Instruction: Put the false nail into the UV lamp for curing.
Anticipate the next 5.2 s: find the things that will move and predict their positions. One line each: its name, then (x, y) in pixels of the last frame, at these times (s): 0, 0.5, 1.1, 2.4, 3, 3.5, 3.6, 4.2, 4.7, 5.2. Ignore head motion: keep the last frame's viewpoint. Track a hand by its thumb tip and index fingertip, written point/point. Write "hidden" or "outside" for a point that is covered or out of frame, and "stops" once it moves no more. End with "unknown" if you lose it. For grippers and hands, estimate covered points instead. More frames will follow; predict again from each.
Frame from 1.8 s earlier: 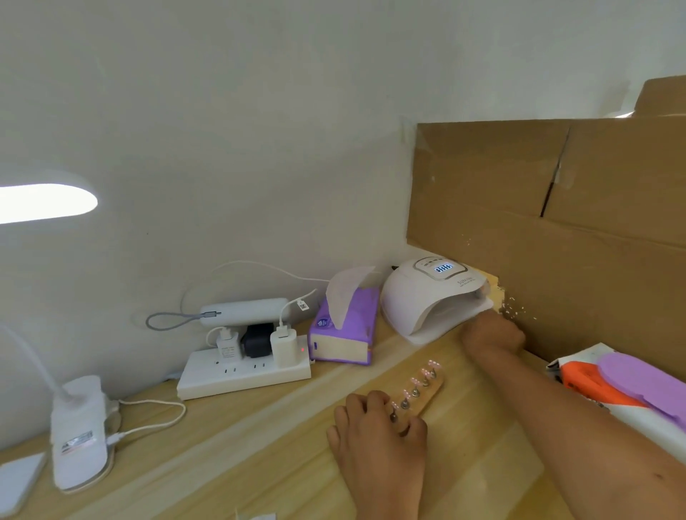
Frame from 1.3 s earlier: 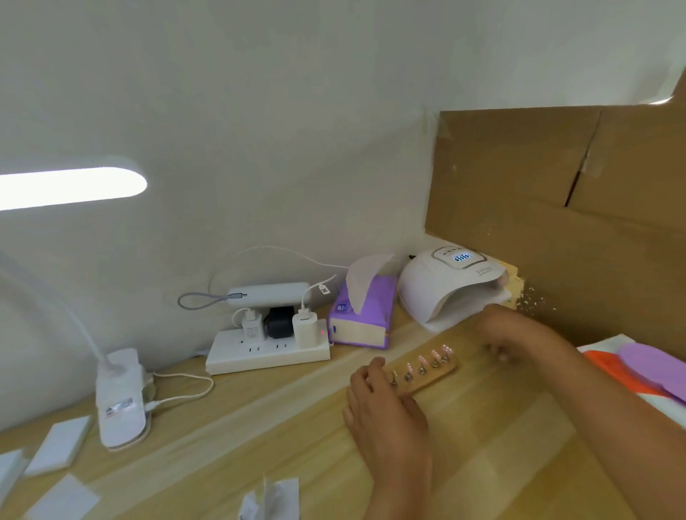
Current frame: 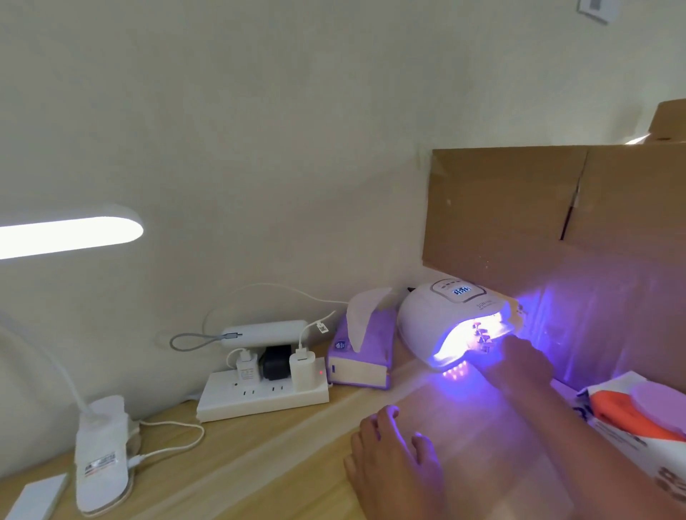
wooden holder with pink false nails: (483, 343) (476, 336) (470, 332) (480, 333) (475, 341) (476, 336) (475, 336) (474, 329) hidden hidden
left hand: (459, 491)/(431, 438) (451, 478)/(427, 431) (445, 470)/(427, 430) (417, 430)/(402, 403) stops
right hand: (473, 351)/(501, 352) (452, 346)/(482, 345) (470, 340)/(495, 332) (476, 341)/(501, 334) (455, 349)/(488, 349) (453, 344)/(495, 335) (451, 342)/(491, 334) (449, 343)/(473, 335) (445, 342)/(466, 333) (505, 323)/(494, 324)

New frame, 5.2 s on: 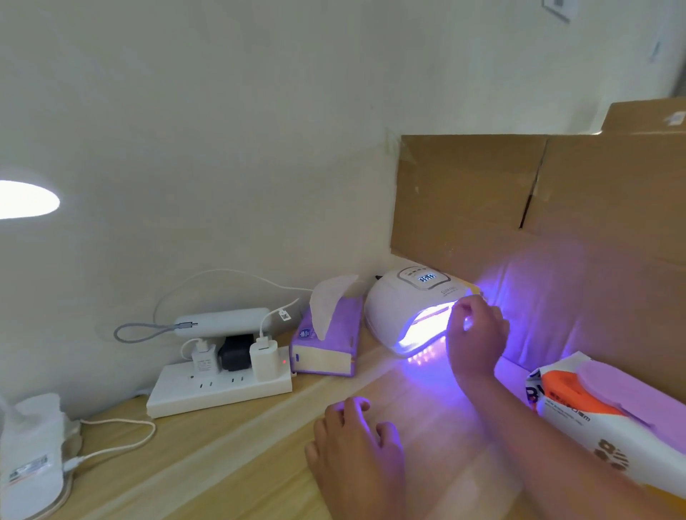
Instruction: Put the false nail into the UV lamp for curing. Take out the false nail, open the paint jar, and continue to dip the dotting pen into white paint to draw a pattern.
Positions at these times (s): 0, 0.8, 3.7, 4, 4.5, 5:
left hand: (378, 414)/(365, 392) (418, 472)/(395, 425) unknown
right hand: (467, 308)/(457, 310) (439, 283)/(411, 271) unknown

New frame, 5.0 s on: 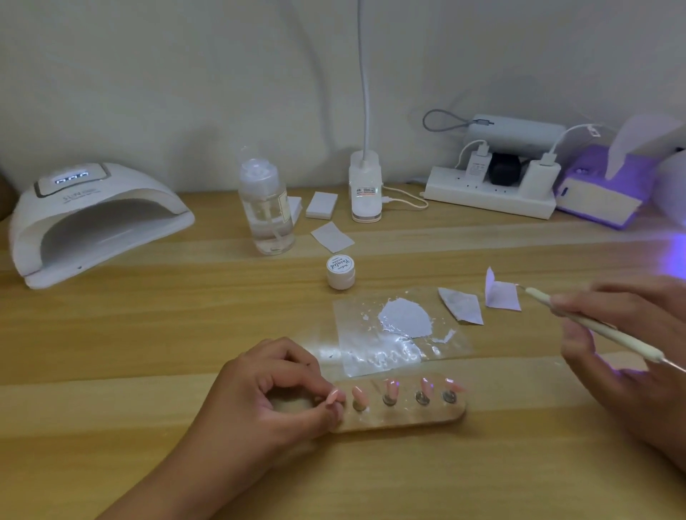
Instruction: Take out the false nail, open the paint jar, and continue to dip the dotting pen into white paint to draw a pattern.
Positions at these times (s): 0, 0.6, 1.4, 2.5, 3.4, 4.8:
white dotting pen: (596, 326) (461, 277) (452, 290) (455, 289) (457, 275) (455, 272)
left hand: (351, 417)/(347, 402) (358, 421)/(348, 407) (373, 456)/(367, 361) (373, 453)/(366, 371) (390, 463)/(369, 374) (356, 287)/(353, 266)
right hand: (582, 308)/(552, 300) (435, 289)/(436, 290) (434, 298)/(424, 303) (433, 298)/(428, 300) (427, 286)/(429, 287) (439, 260)/(431, 280)

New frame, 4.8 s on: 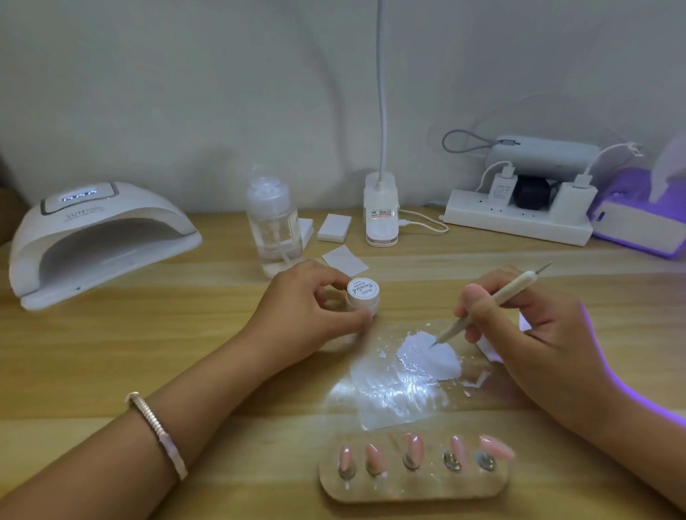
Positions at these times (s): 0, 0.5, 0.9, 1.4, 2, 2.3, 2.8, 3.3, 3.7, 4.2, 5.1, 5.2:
white dotting pen: (490, 305) (415, 293) (418, 295) (427, 292) (465, 287) (456, 281) (463, 271) (451, 237) (484, 296) (513, 345) stops
small white paint jar: (362, 301) (370, 294) (374, 300) (374, 317) (358, 307) (360, 314) (361, 319) (362, 319) (379, 312) (413, 317) (419, 322) (418, 322)
round white jar lid: (363, 288) (380, 279) (386, 287) (387, 295) (424, 288) (428, 286) (423, 290) (406, 304) stops
left hand: (371, 318)/(367, 293) (392, 305)/(368, 288) (391, 321)/(375, 309) (363, 332)/(384, 327) (360, 330)/(365, 298) (368, 339)/(370, 306) (363, 341)/(370, 310) (364, 340)/(369, 308) (371, 333)/(383, 291) (392, 304)/(407, 286) (395, 314)/(411, 292) (396, 315)/(412, 295)
right hand: (471, 290)/(461, 312) (379, 283)/(372, 277) (386, 295)/(375, 277) (395, 302)/(360, 289) (424, 286)/(428, 292) (418, 276)/(441, 279) (424, 283)/(439, 287) (424, 218)/(438, 244) (461, 298)/(447, 296) (492, 331)/(473, 320) (488, 337)/(470, 330) (492, 337)/(473, 333)

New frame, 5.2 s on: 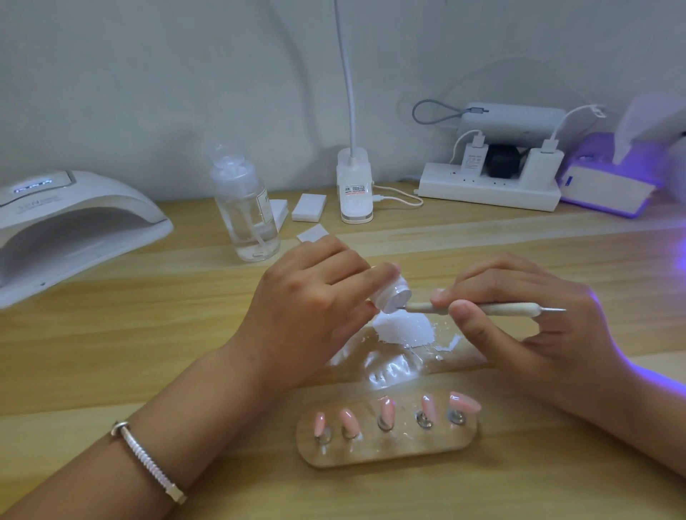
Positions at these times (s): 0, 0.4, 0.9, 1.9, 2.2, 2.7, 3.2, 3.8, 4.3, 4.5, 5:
white dotting pen: (475, 309) (475, 309) (477, 308) (468, 315) (470, 315) (470, 308) (482, 288) (484, 290) (483, 269) (538, 261) (490, 271)
small white paint jar: (390, 293) (391, 294) (391, 296) (377, 279) (341, 265) (329, 278) stops
pink false nail on metal stand: (319, 426) (319, 426) (319, 426) (319, 426) (319, 426) (319, 426) (319, 426) (323, 425) (328, 440) (323, 419) (382, 349)
left hand: (369, 287)/(383, 266) (369, 284)/(385, 267) (371, 284)/(387, 269) (367, 284)/(362, 254) (351, 273)/(336, 253) (347, 276)/(335, 258) (302, 243)/(318, 250) (330, 441)/(343, 406) (342, 448)/(345, 448) (336, 426)/(341, 437) (391, 362)/(394, 360)
right hand: (458, 299)/(440, 297) (457, 297)/(439, 297) (454, 295)/(436, 297) (449, 314)/(437, 310) (452, 313)/(435, 312) (454, 303)/(439, 308) (468, 279)/(450, 291) (469, 283)/(454, 286) (461, 256)/(444, 265) (451, 238)/(473, 269) (410, 273)/(438, 309)

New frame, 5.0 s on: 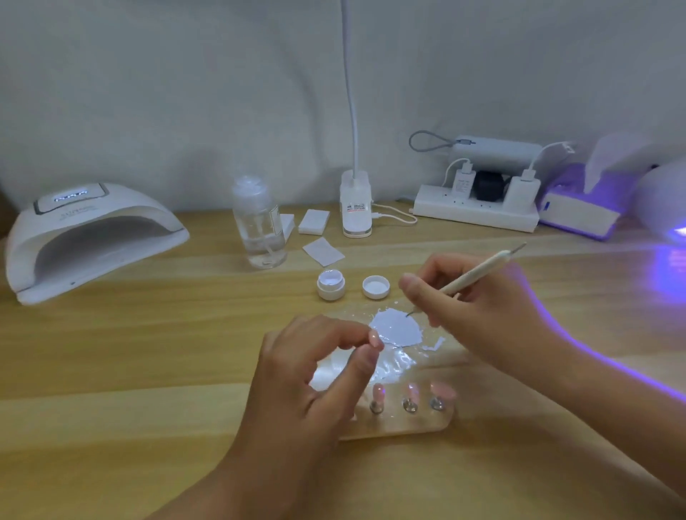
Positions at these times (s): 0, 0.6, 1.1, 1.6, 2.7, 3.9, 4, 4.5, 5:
white dotting pen: (465, 280) (493, 306) (473, 310) (473, 310) (497, 279) (457, 274) (498, 266) (462, 314) (471, 315)
pink false nail on metal stand: (375, 340) (383, 344) (390, 348) (391, 349) (391, 350) (380, 343) (380, 344) (388, 347) (387, 346)
left hand: (382, 349)/(385, 348) (383, 351)/(390, 337) (388, 351)/(392, 330) (388, 352)/(392, 332) (391, 356)/(401, 351) (379, 350)/(383, 336) (379, 350)/(383, 336) (383, 350)/(390, 332) (383, 347)/(391, 326)
right hand: (401, 280)/(423, 311) (402, 279)/(430, 326) (392, 276)/(410, 325) (390, 277)/(409, 325) (432, 223)/(448, 285) (403, 258)/(408, 293) (421, 241)/(435, 285) (395, 278)/(398, 324) (393, 285)/(405, 335)

